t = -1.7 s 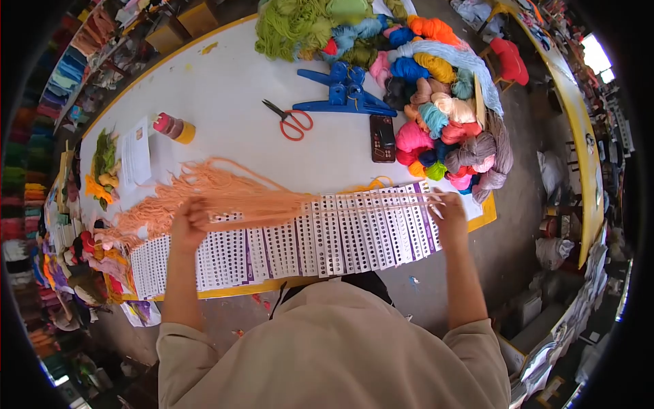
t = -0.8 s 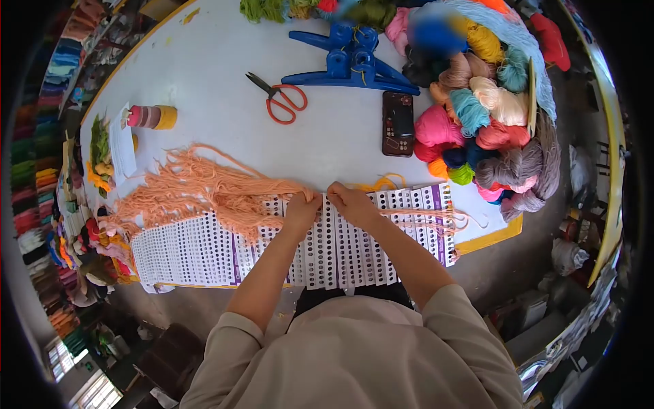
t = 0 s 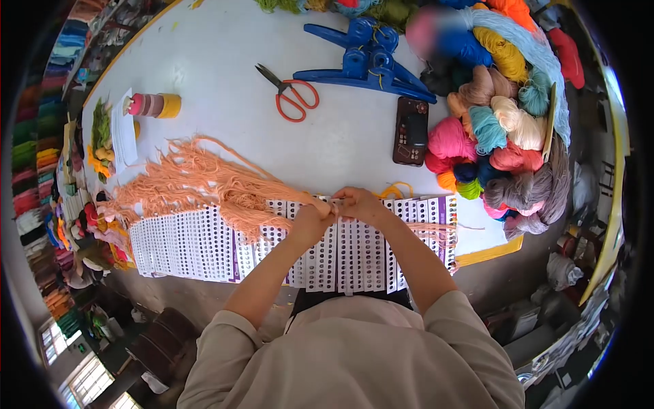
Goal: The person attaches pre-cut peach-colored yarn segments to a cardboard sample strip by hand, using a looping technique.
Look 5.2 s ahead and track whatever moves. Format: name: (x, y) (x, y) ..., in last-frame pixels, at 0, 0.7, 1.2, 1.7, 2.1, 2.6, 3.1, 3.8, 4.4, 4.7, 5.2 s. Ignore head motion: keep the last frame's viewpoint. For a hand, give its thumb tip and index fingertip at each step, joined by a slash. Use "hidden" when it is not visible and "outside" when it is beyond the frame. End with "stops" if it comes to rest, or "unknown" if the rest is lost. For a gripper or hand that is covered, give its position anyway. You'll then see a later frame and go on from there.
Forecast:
bundle of peach yarn: (250, 201) (231, 227) (231, 272) (215, 308) (220, 306) (217, 304) (215, 303) (218, 291) (184, 216) (232, 214) (253, 201)
peach yarn strands: (421, 228) (288, 201) hidden hidden hidden hidden hidden hidden hidden hidden hidden
peach yarn strands: hidden hidden hidden hidden hidden hidden hidden (280, 309) (505, 266) (458, 247) (418, 225)
left hand: (333, 213)/(326, 215) (225, 226)/(241, 228) (263, 294)/(287, 265) (228, 317)/(264, 318) (251, 319)/(278, 302) (250, 322)/(281, 301) (245, 322)/(283, 302) (252, 299)/(272, 290) (111, 225)/(116, 222) (284, 214)/(291, 214) (340, 206)/(343, 208)
right hand: (335, 205)/(334, 204) (334, 203)/(336, 197) (279, 294)/(280, 286) (280, 320)/(280, 317) (276, 326)/(276, 322) (271, 323)/(270, 319) (273, 324)/(273, 318) (289, 322)/(288, 321) (558, 267)/(554, 270) (411, 219)/(409, 213) (350, 202)/(351, 202)

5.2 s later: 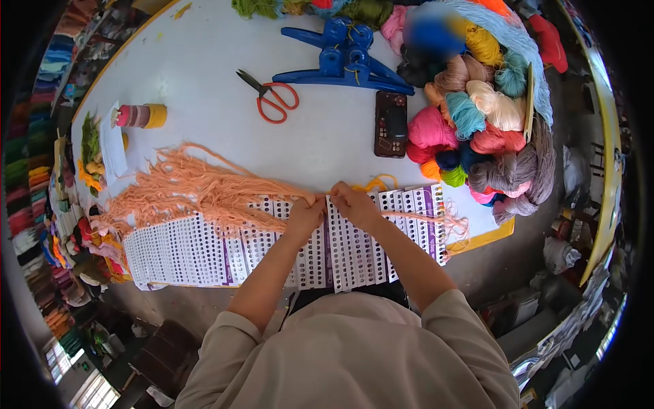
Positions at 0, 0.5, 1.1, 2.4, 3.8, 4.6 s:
bundle of peach yarn: (240, 202) (244, 197) (228, 213) (196, 299) (196, 301) (206, 285)
peach yarn strands: (404, 215) (414, 220) (277, 196) hidden hidden hidden
left hand: (325, 202)/(328, 203) (317, 203)/(322, 202) (203, 193)/(205, 200) (223, 310)/(257, 291) (222, 306)/(254, 297) (254, 295)/(276, 295)
right hand: (335, 197)/(336, 197) (333, 199)/(334, 200) (333, 197)/(333, 200) (259, 316)/(263, 312) (269, 310)/(267, 305) (278, 300)/(279, 298)

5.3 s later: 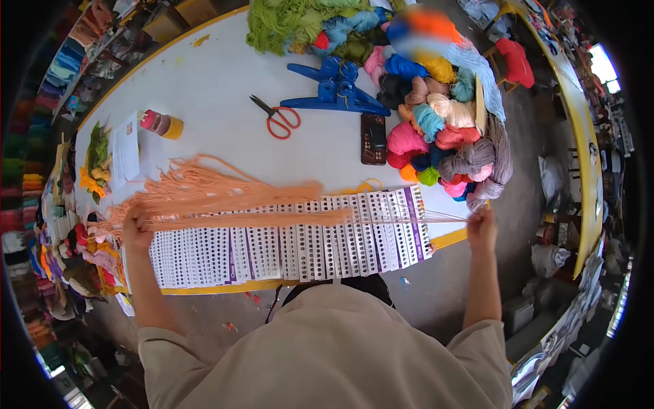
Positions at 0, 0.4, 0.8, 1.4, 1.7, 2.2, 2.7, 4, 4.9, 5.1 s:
bundle of peach yarn: (230, 219) (232, 198) (255, 195) (259, 191) (265, 188) (251, 201) (237, 201) (227, 227) (234, 228) (236, 229)
peach yarn strands: (399, 220) (452, 223) (401, 207) (405, 207) (410, 208) (292, 190) hidden hidden hidden hidden
left hand: (133, 205)/(135, 206) (255, 200)/(262, 197) (330, 198)/(329, 203) (330, 192)/(331, 194) (336, 197)/(340, 199) (230, 181)/(234, 187) (239, 195)/(266, 189) (253, 219)/(284, 201) (275, 220)/(297, 204) (281, 223)/(298, 213)
right hand: (490, 207)/(487, 210) (419, 200)/(417, 197) (338, 194)/(340, 195) (339, 195)/(338, 197) (338, 198)/(337, 197) (336, 196)/(338, 200) (315, 199)/(319, 186) (286, 224)/(285, 222) (293, 231)/(293, 228) (299, 230)/(298, 228)

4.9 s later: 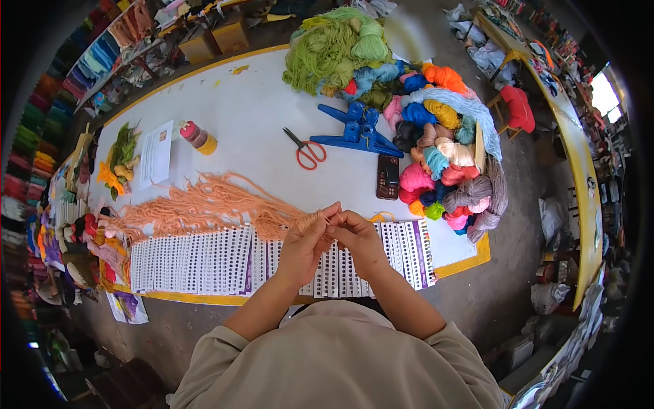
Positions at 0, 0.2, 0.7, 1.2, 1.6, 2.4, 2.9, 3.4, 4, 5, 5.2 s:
bundle of peach yarn: (281, 222) (283, 223) (291, 222) (264, 220) (259, 226) (290, 217) (290, 216) (289, 220) (277, 216) (279, 224) (277, 225)
peach yarn strands: hidden hidden (342, 222) (414, 231) (444, 262) (415, 235) (417, 237) (418, 240) (320, 219) hidden hidden
left hand: (319, 217)/(336, 208) (323, 221)/(336, 216) (332, 219)/(340, 225) (187, 195)/(191, 197) (246, 209)/(252, 205) (357, 223)/(360, 226) (347, 219)/(348, 226) (362, 228)/(356, 229) (264, 193)/(270, 198) (299, 217)/(323, 215) (294, 216)/(325, 213)
right hand: (331, 230)/(331, 228) (336, 229)/(335, 227) (353, 226)/(353, 227) (487, 231)/(485, 234) (467, 232)/(463, 230) (362, 220)/(362, 221) (362, 222)/(361, 225) (361, 223)/(359, 225) (357, 224)/(360, 220) (331, 223)/(329, 224) (327, 226)/(326, 226)

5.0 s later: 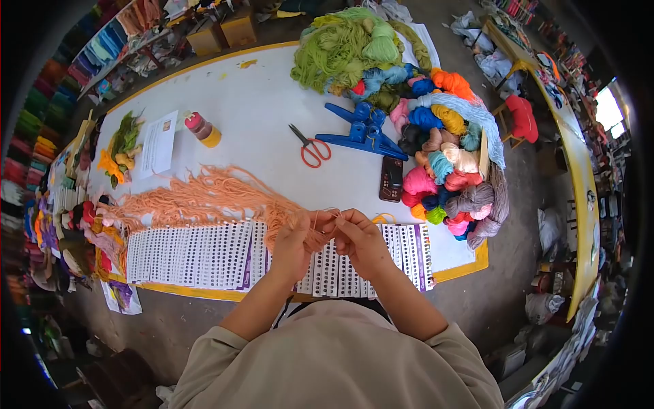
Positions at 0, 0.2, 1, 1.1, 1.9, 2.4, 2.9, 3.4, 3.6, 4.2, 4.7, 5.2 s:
bundle of peach yarn: (284, 220) (283, 221) (289, 222) (290, 222) (291, 218) (240, 226) (291, 215) (297, 214) (300, 211) (295, 216) (282, 210) (297, 209)
peach yarn strands: hidden hidden hidden hidden (337, 219) (417, 239) (431, 241) (421, 239) (423, 240) (368, 227) (325, 217) hidden
left hand: (306, 214)/(330, 213) (300, 213)/(332, 212) (313, 214)/(340, 209) (319, 216)/(343, 211) (327, 213)/(338, 214) (162, 199)/(168, 197) (355, 222)/(354, 226) (364, 226)/(368, 229) (359, 219)/(360, 221) (356, 221)/(354, 225) (272, 183)/(277, 190) (327, 216)/(342, 206)
right hand: (337, 222)/(335, 223) (333, 224)/(332, 224) (330, 234)/(329, 233) (329, 235)/(329, 234) (344, 229)/(341, 231) (508, 243)/(506, 246) (381, 223)/(381, 222) (371, 221)/(371, 222) (371, 224)/(370, 227) (369, 224)/(368, 226) (366, 225)/(369, 222) (334, 226)/(332, 224)

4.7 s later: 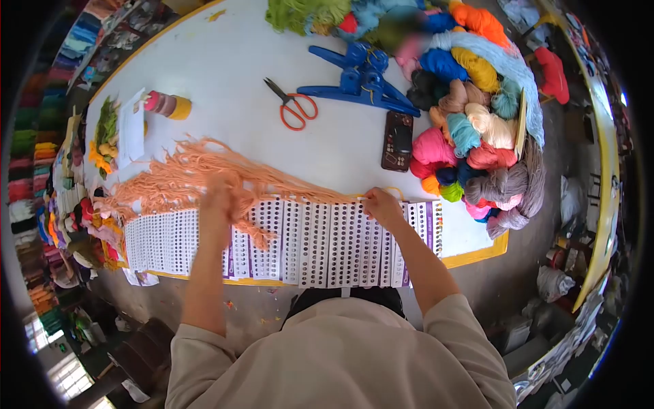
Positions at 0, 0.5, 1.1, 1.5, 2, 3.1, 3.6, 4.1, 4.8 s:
bundle of peach yarn: (241, 210) (234, 239) (217, 257) (219, 260) (222, 263) (229, 262) (235, 255) stops
left hand: (223, 179)/(233, 184) (272, 251)/(298, 228) (238, 264)/(277, 255) (239, 265)/(278, 254) (262, 267)/(284, 257) (279, 271)/(293, 268) (285, 267)/(304, 263) (280, 262)/(307, 261) (280, 259)/(307, 248)
right hand: (362, 203)/(367, 198) (285, 260)/(284, 256) (274, 269)/(276, 268) (288, 263)/(285, 263) (277, 282)/(278, 279) (306, 275)/(304, 272) (307, 271)/(303, 261) (313, 271)/(306, 253) (301, 282)/(304, 258)

